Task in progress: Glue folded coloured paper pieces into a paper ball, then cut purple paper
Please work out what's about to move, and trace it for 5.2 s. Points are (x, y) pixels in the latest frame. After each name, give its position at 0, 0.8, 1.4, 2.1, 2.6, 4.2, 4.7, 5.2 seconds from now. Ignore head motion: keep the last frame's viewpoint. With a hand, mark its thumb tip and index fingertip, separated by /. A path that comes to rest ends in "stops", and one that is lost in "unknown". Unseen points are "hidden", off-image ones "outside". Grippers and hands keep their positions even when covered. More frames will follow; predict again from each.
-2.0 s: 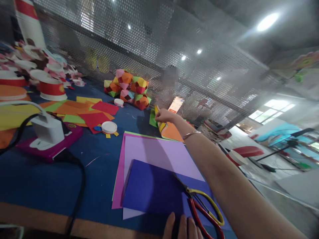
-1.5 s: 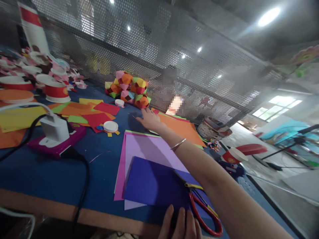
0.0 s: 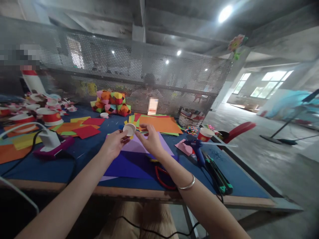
white paper cup base with coloured tabs: (129, 130) (132, 133) (130, 131) (125, 131) (123, 129) hidden (86, 127) hidden
right hand: (135, 133)/(137, 126) (139, 134)/(138, 137) (139, 131)/(137, 135) (142, 130)/(137, 135) (141, 132)/(136, 137) (139, 135)/(136, 137) (142, 133)/(138, 133) (141, 134)/(137, 133)

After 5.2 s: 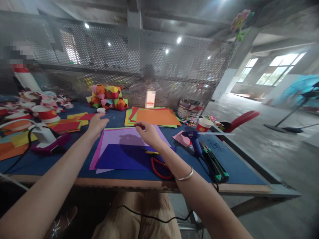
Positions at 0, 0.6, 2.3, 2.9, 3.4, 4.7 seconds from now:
red and yellow scissors: (159, 162) (158, 159) (151, 137) (151, 137) hidden (162, 142)
folded dark purple paper: (131, 158) (134, 157) (132, 164) (138, 166) (134, 157) (132, 155)
right hand: (136, 127)/(132, 127) (164, 153)/(158, 154) (149, 149)/(143, 147) (158, 142)/(154, 140) unknown

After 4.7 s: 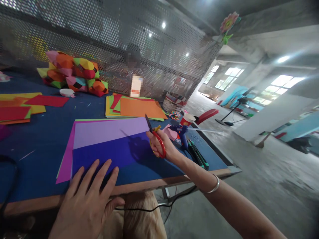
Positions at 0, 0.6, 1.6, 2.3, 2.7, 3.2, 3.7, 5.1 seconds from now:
red and yellow scissors: (156, 138) (124, 151) (156, 142) (120, 153) (117, 155) (94, 164) hidden (117, 131)
folded dark purple paper: (120, 154) (120, 153) (119, 154) (117, 153) (117, 152) (117, 153) (117, 154) (101, 145)
left hand: (122, 200)/(118, 169) (120, 199)/(117, 169) (123, 199)/(119, 169) (69, 191)/(87, 172) (70, 192)/(88, 172) (65, 190)/(84, 170) (46, 188)/(63, 151) (59, 187)/(82, 171)
right hand: (143, 132)/(150, 136) (106, 146)/(117, 149) (146, 130)/(151, 140) (108, 144)/(113, 151) (106, 147)/(110, 154) (68, 181)/(86, 166) unknown

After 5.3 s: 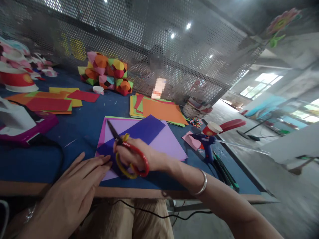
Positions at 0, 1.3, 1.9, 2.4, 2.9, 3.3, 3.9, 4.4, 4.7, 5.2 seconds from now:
red and yellow scissors: (128, 153) (253, 196) (244, 173) (253, 184) stops
folded dark purple paper: (135, 137) (137, 140) (139, 137) (140, 151) (144, 151) (148, 156) (146, 157) (154, 159) (154, 159) (157, 163)
left hand: (95, 180)/(114, 168) (135, 165)/(132, 143) (127, 157)/(129, 145) (121, 176)/(125, 156) (122, 167)/(127, 152) (151, 184)/(158, 187) unknown
right hand: (118, 152)/(122, 160) (249, 187)/(247, 185) (244, 171)/(234, 165) (166, 133)/(168, 130) (175, 147)/(175, 143) (181, 154)/(180, 143) (194, 157)/(187, 149) (198, 161)/(191, 160) (201, 164)/(193, 163) (230, 178)/(201, 170)

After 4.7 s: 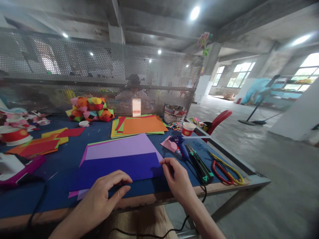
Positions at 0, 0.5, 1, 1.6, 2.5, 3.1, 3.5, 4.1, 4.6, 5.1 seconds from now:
folded dark purple paper: (120, 169) (117, 171) (117, 171) (114, 173) (115, 178) (118, 177) (126, 179) (123, 180) (126, 183) (131, 186)
green and black utility knife: (200, 165) (200, 165) (200, 165) (199, 160) (203, 199) (200, 198) (198, 197) (191, 194) (191, 192) (205, 204)
left hand: (129, 183)/(131, 185) (136, 187)/(140, 191) (136, 188)/(128, 206) (153, 175)/(152, 154) (151, 177)/(149, 152) (153, 164)/(150, 152) (158, 159)/(151, 162) (161, 172)/(161, 162) (161, 165)/(155, 169) (164, 166)/(153, 169)
right hand: (164, 164)/(160, 165) (167, 167)/(155, 167) (167, 174)/(164, 176) (199, 162)/(200, 154) (205, 206)/(198, 188) (202, 206)/(195, 188) (201, 205)/(194, 187) (195, 202)/(188, 185) (197, 200)/(188, 184) (190, 190)/(185, 172)

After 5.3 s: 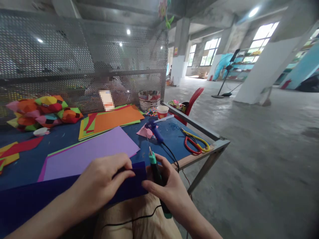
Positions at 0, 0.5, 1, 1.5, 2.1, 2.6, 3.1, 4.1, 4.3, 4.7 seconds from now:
folded dark purple paper: (75, 199) (59, 204) (86, 187) (96, 167) (99, 168) (95, 169) (91, 167) (89, 169) (89, 169) (92, 170)
green and black utility knife: (158, 181) (158, 170) (160, 172) (158, 178) (161, 180) (159, 181) (158, 181) (153, 187) (152, 189) (157, 182)
left hand: (133, 168)/(127, 174) (124, 169)/(124, 174) (126, 160)/(121, 165) (132, 145)/(127, 147) (136, 148)/(133, 148) (134, 152)/(137, 152) (137, 170)/(148, 159) (138, 168)/(148, 158) (138, 168)/(148, 158) (141, 165)/(149, 154)
right hand: (142, 183)/(147, 157) (152, 171)/(148, 163) (158, 177)/(156, 163) (156, 183)/(154, 173) (162, 186)/(154, 175) (161, 187)/(153, 175) (159, 188)/(151, 176) (152, 195)/(147, 183) (151, 196)/(147, 187) (156, 187)/(153, 179)

